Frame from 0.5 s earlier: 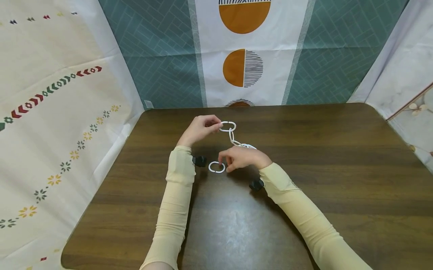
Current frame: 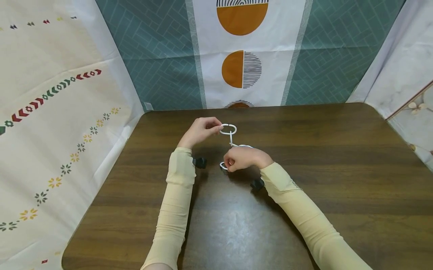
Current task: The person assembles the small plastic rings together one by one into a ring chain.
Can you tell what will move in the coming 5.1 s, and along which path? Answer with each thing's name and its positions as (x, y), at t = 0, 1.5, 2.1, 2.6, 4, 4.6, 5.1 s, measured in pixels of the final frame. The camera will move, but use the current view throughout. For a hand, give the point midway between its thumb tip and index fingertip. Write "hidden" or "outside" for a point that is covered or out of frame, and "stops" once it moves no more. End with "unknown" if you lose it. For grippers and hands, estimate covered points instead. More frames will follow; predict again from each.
white plastic ring chain: (233, 140) (243, 151) stops
white plastic ring: (226, 166) (247, 141) (242, 126) (237, 127) (240, 129) (241, 134) (241, 136)
white plastic ring: hidden (282, 185) (282, 185) (282, 185) (272, 156) (250, 138) (250, 139)
left hand: (221, 129) (232, 139) (233, 131) (229, 130) (231, 131) (233, 134) (236, 134)
right hand: (228, 169) (246, 134) (247, 126) (253, 131) (269, 149) (246, 129) (247, 130)

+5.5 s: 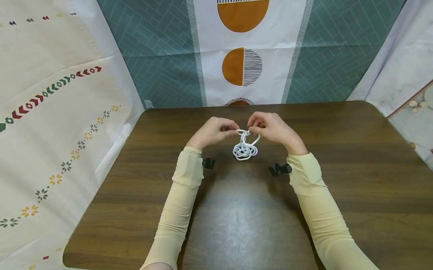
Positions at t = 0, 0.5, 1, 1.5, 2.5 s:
white plastic ring chain: (244, 149) (244, 148) (243, 147) (238, 142) (251, 142)
white plastic ring: (252, 137) (250, 135) (239, 127) (226, 109) (204, 116)
left hand: (236, 132) (237, 135) (234, 121) (217, 109) (197, 116)
right hand: (248, 128) (246, 126) (240, 125) (246, 137) (300, 152)

